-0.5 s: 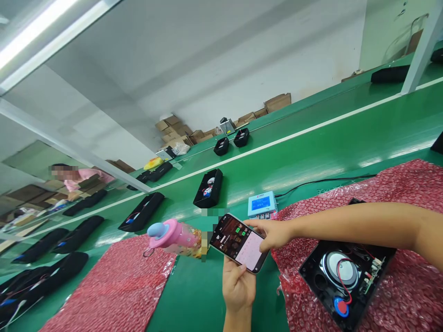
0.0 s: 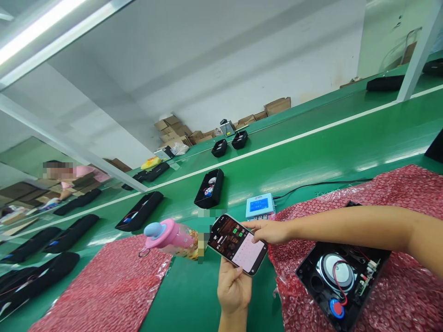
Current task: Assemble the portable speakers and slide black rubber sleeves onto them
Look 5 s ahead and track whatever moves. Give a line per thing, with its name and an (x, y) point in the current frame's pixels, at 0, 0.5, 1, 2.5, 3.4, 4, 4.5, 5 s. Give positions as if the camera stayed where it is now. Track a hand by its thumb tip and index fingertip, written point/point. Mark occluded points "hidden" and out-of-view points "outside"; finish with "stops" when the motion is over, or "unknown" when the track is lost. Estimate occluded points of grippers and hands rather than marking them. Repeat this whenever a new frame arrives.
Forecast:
left hand: (239, 263)/(231, 240) (238, 259)/(232, 239) (240, 262)/(232, 240) (247, 261)/(232, 240) (251, 255)/(231, 241) (242, 258)/(229, 238) (244, 263)/(231, 238) (238, 262)/(228, 238)
right hand: (253, 245)/(230, 233) (252, 254)/(233, 231) (258, 256)/(233, 231) (259, 250)/(230, 230) (261, 251)/(231, 232) (260, 252)/(231, 233) (255, 255)/(232, 232) (260, 250)/(231, 236)

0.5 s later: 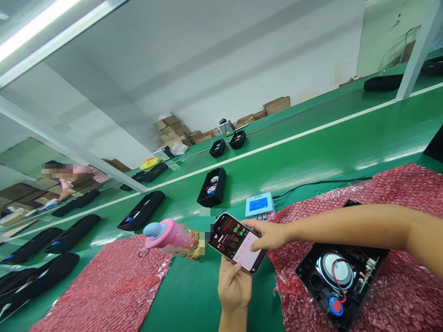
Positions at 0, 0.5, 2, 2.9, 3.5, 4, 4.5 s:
left hand: (238, 259)/(232, 238) (239, 261)/(231, 239) (246, 260)/(231, 240) (250, 254)/(231, 240) (242, 257)/(229, 237) (244, 262)/(230, 238) (238, 261)/(228, 238)
right hand: (252, 254)/(233, 230) (258, 255)/(233, 230) (258, 249)/(229, 230) (260, 250)/(231, 231) (259, 251)/(231, 232) (254, 254)/(231, 232) (260, 249)/(231, 235)

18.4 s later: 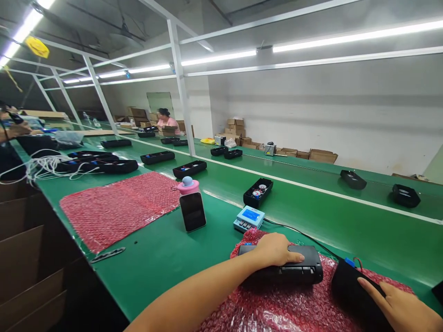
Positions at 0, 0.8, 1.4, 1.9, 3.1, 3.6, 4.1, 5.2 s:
black speaker housing with blue battery: (363, 297) (374, 292) (392, 319) outside (326, 331) outside outside outside
black speaker housing with button strip: (282, 265) (280, 263) (277, 262) (270, 265) stops
left hand: (305, 259)/(285, 257) (305, 272)/(290, 256) (299, 278)/(285, 258) (295, 246)/(277, 256) (260, 259)/(274, 256) stops
right hand: (375, 308)/(359, 280) (366, 287)/(374, 290) (374, 310)/(378, 307) (350, 289)/outside (320, 325)/(331, 316) (323, 331)/(313, 316) outside/(308, 315) (322, 329)/(311, 316)

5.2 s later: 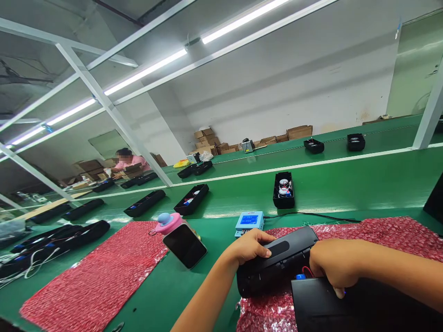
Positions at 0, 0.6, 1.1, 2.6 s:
black speaker housing with blue battery: (353, 306) (350, 312) hidden (313, 190)
right hand: (348, 298)/(335, 291) (354, 319)/(331, 309) unknown

